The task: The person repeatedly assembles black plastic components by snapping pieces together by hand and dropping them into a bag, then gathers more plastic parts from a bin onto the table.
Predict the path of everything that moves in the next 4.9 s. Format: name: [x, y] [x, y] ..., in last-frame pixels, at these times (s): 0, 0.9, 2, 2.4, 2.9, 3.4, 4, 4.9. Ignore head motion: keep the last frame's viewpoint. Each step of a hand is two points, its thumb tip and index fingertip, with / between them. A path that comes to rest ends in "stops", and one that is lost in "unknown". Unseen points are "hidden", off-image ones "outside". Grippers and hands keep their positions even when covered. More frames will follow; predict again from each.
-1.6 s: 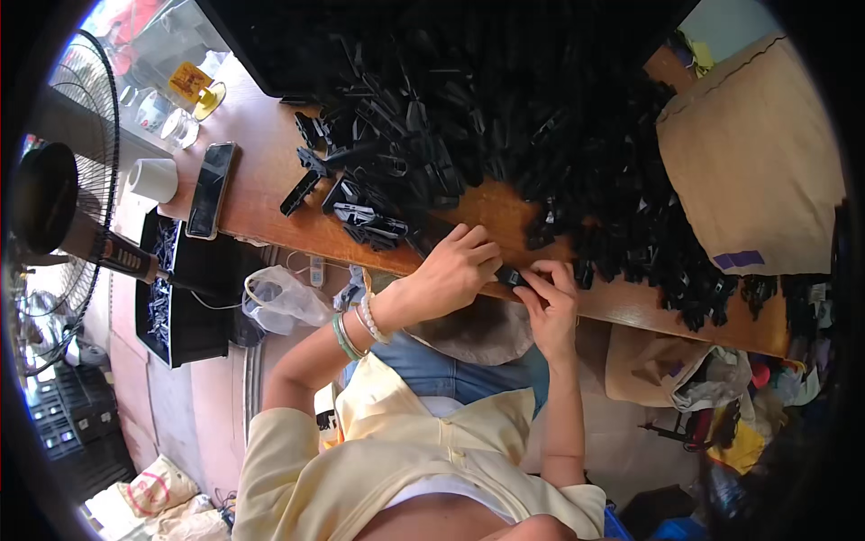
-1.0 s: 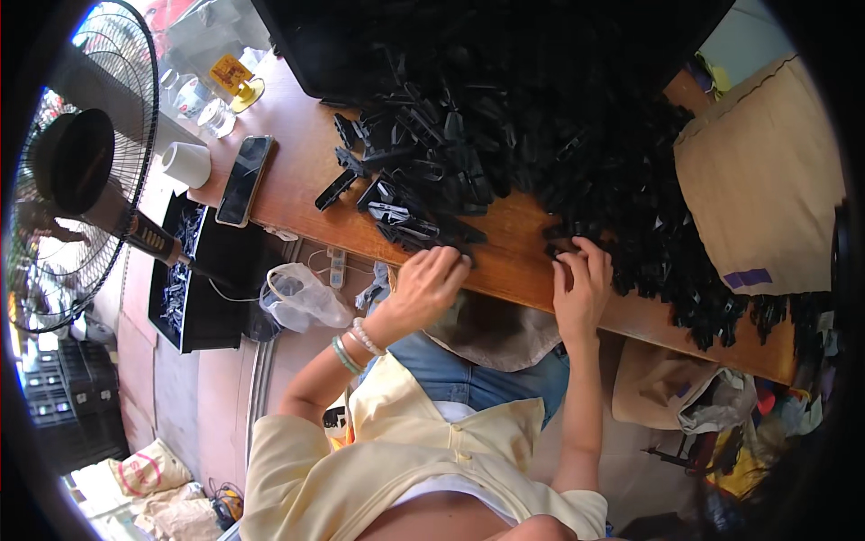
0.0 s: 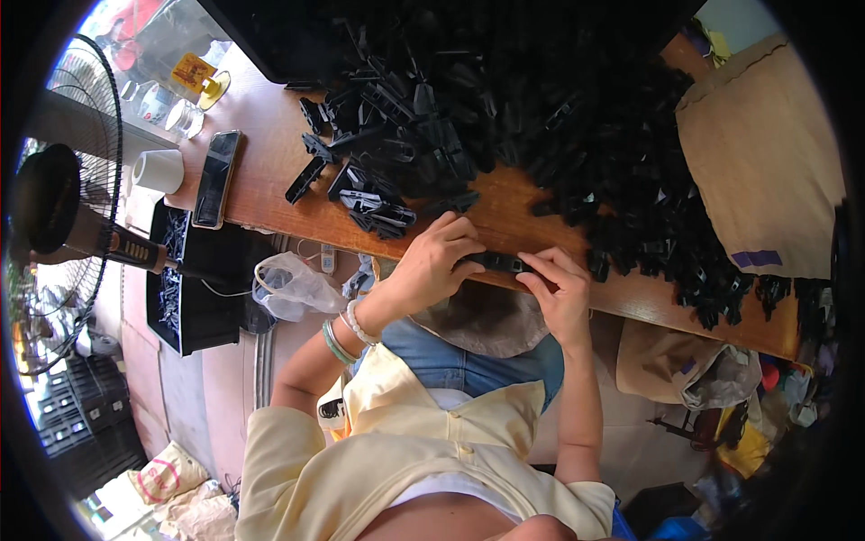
long black plastic clip body: hidden [527, 255] [501, 268] [501, 270] hidden hidden hidden hidden
small black plastic clip piece: hidden [576, 251] [534, 262] [527, 275] hidden hidden hidden hidden
long black plastic clip body: hidden hidden hidden hidden hidden [447, 198] [509, 253] [478, 289]
small black plastic clip piece: hidden hidden [557, 239] [557, 239] [557, 241] [560, 247] [544, 260] [508, 293]
left hand: [475, 268]/[483, 246] [494, 249]/[510, 237] [485, 274]/[490, 254] [484, 279]/[494, 259] [473, 216]/[470, 182] [487, 241]/[479, 221] [487, 265]/[499, 248] [463, 278]/[465, 262]
right hand: [518, 275]/[523, 252] [576, 260]/[590, 244] [536, 271]/[540, 251] [524, 287]/[527, 261] [543, 262]/[555, 241] [554, 254]/[556, 242] [541, 264]/[542, 237] [526, 283]/[523, 265]

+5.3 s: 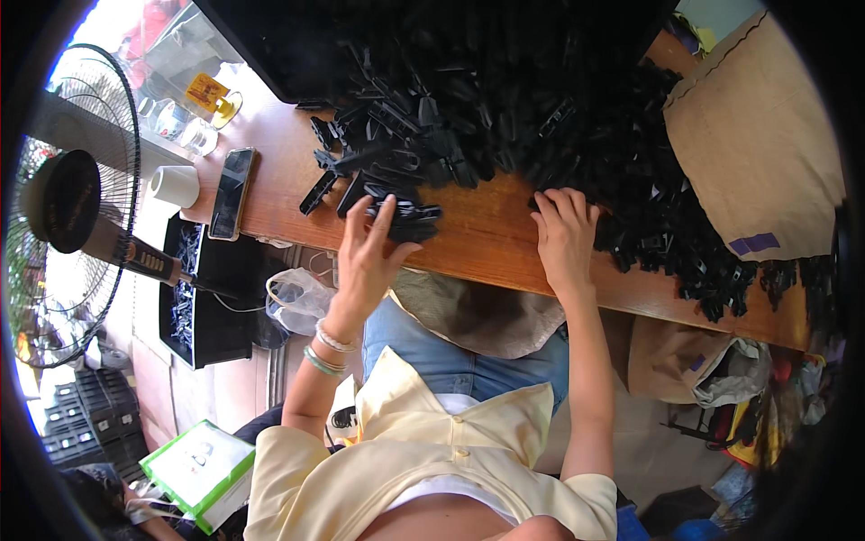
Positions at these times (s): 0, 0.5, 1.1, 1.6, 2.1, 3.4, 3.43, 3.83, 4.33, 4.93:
bunch of black plastic clip bodies: [406, 219] [451, 222] [459, 217] [459, 217] hidden hidden hidden hidden hidden hidden
long black plastic clip body: hidden [464, 245] [488, 259] [488, 266] hidden hidden hidden hidden hidden hidden
small black plastic clip piece: [537, 204] [506, 259] [516, 263] [508, 270] hidden hidden hidden hidden hidden hidden
long black plastic clip body: hidden hidden hidden [460, 230] [476, 256] [492, 267] [492, 266] hidden hidden hidden
small black plastic clip piece: hidden hidden hidden hidden [562, 220] [520, 273] [518, 272] hidden hidden hidden
long black plastic clip body: hidden hidden hidden [489, 210] [489, 210] [489, 210] [489, 210] [489, 210] [499, 211] [492, 255]
small black plastic clip piece: hidden hidden hidden hidden hidden hidden hidden hidden [571, 205] [531, 229]
left hand: [413, 247]/[392, 197] [451, 258]/[449, 231] [465, 266]/[469, 244] [476, 274]/[479, 253] [474, 273]/[472, 261] [473, 270]/[477, 254] [473, 270]/[477, 254] [480, 266]/[483, 249] [498, 221]/[495, 205] [477, 260]/[480, 242]
right hand: [534, 214]/[535, 194] [504, 265]/[509, 242] [516, 272]/[521, 252] [500, 279]/[501, 258] [551, 223]/[559, 214] [520, 285]/[521, 265] [520, 283]/[520, 262] [518, 293]/[515, 276] [561, 213]/[571, 185] [536, 232]/[528, 210]

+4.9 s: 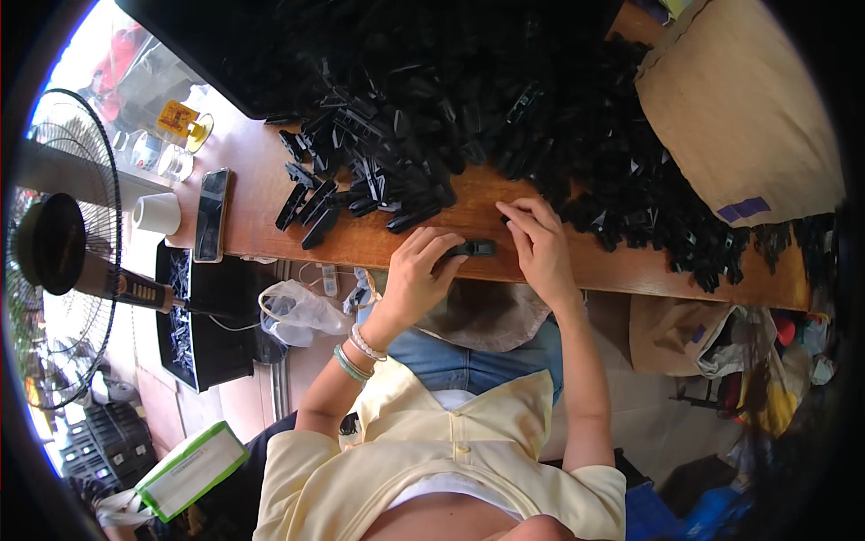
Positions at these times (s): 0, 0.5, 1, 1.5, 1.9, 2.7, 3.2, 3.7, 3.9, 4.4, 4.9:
small black plastic clip piece: [510, 218] [518, 226] [496, 253] hidden hidden hidden hidden hidden hidden hidden hidden
long black plastic clip body: [415, 216] [415, 216] [415, 216] [432, 227] [446, 236] [484, 246] [480, 253] hidden hidden hidden hidden
small black plastic clip piece: hidden hidden hidden hidden [543, 181] [513, 256] [500, 255] hidden hidden hidden hidden
long black plastic clip body: hidden hidden hidden hidden [409, 209] [409, 209] [409, 209] [421, 208] [442, 233] [493, 235] [484, 258]
small black plastic clip piece: hidden hidden hidden hidden hidden hidden hidden [609, 236] [581, 227] [576, 237] [528, 253]
left hand: [458, 256]/[459, 237] [455, 263]/[455, 241] [453, 265]/[455, 245] [425, 244]/[419, 226] [435, 256]/[432, 243] [465, 255]/[467, 237] [469, 263]/[474, 243] [415, 229]/[410, 201] [428, 249]/[433, 221] [479, 248]/[485, 218] [467, 270]/[479, 241]
right hand: [515, 220]/[504, 199] [516, 228]/[517, 206] [492, 266]/[490, 241] [505, 271]/[497, 251] [526, 192]/[531, 185] [516, 268]/[520, 249] [504, 266]/[500, 244] [599, 248]/[608, 231] [570, 236]/[576, 223] [580, 238]/[580, 226] [523, 264]/[527, 240]

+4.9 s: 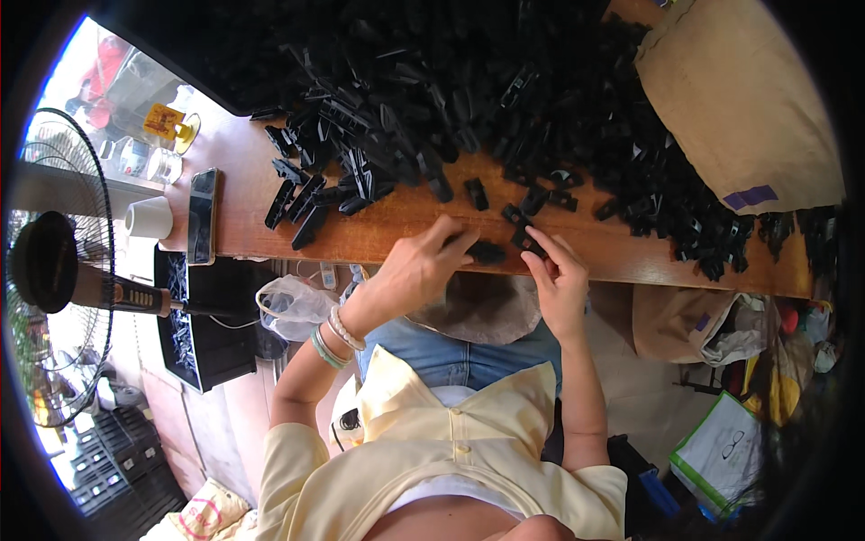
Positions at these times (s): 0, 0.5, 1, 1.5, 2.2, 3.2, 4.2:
small black plastic clip piece: [528, 243] [515, 248] [509, 251] [495, 253] hidden hidden hidden
long black plastic clip body: [437, 180] [437, 180] [437, 180] [437, 180] [454, 217] [466, 242] hidden
small black plastic clip piece: [515, 216] [515, 216] [515, 216] [515, 216] [544, 219] [485, 241] hidden
small black plastic clip piece: [476, 193] [476, 193] [476, 193] [476, 193] [476, 193] [476, 193] [546, 219]
left hand: [465, 262]/[476, 232] [462, 255]/[466, 234] [460, 259]/[466, 239] [468, 263]/[471, 242] [435, 255]/[462, 226] [455, 253]/[459, 233] [457, 262]/[435, 231]
right hand: [522, 255]/[526, 230] [511, 260]/[513, 235] [505, 263]/[507, 241] [494, 261]/[493, 242] [543, 223]/[550, 204] [490, 249]/[485, 228] [547, 220]/[542, 198]

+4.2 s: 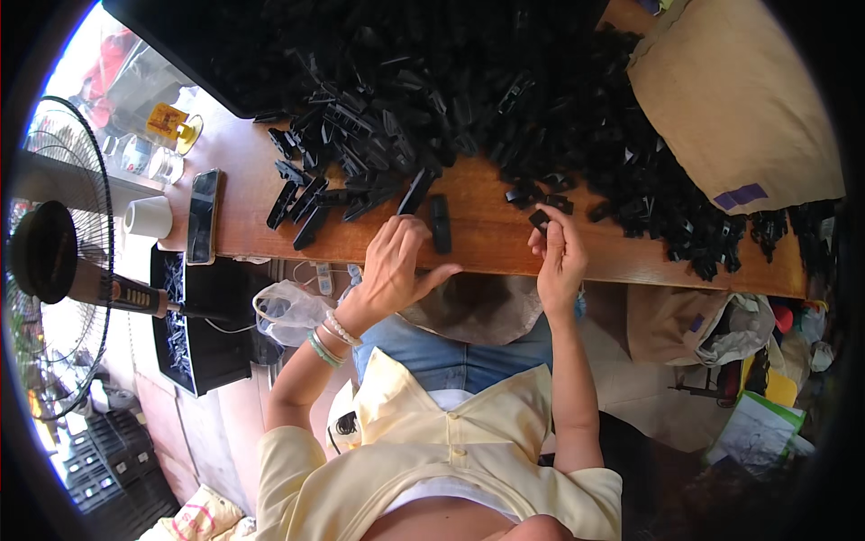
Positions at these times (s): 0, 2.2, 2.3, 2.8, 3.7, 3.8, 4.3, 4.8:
long black plastic clip body: [415, 193] [475, 246] [479, 244] [479, 251] hidden hidden hidden hidden
small black plastic clip piece: hidden [510, 237] [506, 244] [495, 252] hidden hidden hidden hidden
long black plastic clip body: hidden hidden hidden hidden [399, 207] [439, 221] [468, 242] [469, 246]
small black plastic clip piece: hidden [514, 205] [514, 205] [514, 205] [550, 205] [540, 216] [503, 243] [489, 246]
left hand: [454, 264]/[433, 233] [461, 254]/[464, 233] [462, 254]/[465, 233] [472, 260]/[472, 238] [441, 235]/[422, 215] [443, 253]/[443, 234] [444, 248]/[449, 230] [450, 254]/[459, 235]
right hand: [541, 222]/[536, 201] [510, 244]/[517, 227] [512, 255]/[512, 236] [503, 256]/[500, 240] [556, 214]/[548, 193] [549, 219]/[538, 200] [498, 258]/[498, 234] [487, 258]/[485, 236]

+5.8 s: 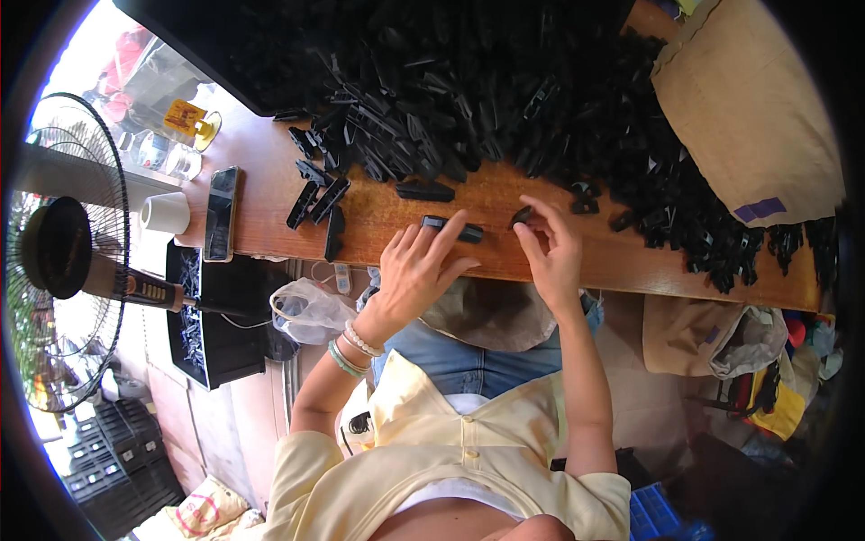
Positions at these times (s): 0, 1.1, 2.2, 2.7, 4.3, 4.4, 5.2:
long black plastic clip body: [453, 229] [487, 276] hidden hidden hidden hidden hidden
small black plastic clip piece: [523, 216] [500, 275] hidden hidden hidden hidden hidden
long black plastic clip body: [424, 192] [424, 192] [481, 242] [492, 250] hidden hidden hidden
small black plastic clip piece: [584, 203] [584, 203] [547, 232] [509, 249] hidden hidden hidden
long black plastic clip body: [334, 234] [334, 234] [334, 234] [334, 234] [493, 246] [493, 247] [484, 286]
small black plastic clip piece: hidden hidden hidden hidden [533, 237] [529, 242] [513, 278]
left hand: [465, 258]/[453, 233] [464, 260]/[471, 238] [465, 251]/[463, 232] [474, 258]/[478, 236] [470, 258]/[469, 238] [471, 258]/[471, 238] [442, 256]/[436, 242]
right hand: [514, 224]/[522, 200] [508, 281]/[505, 259] [546, 242]/[550, 222] [513, 258]/[510, 235] [538, 244]/[539, 225] [534, 248]/[536, 229] [536, 275]/[533, 253]

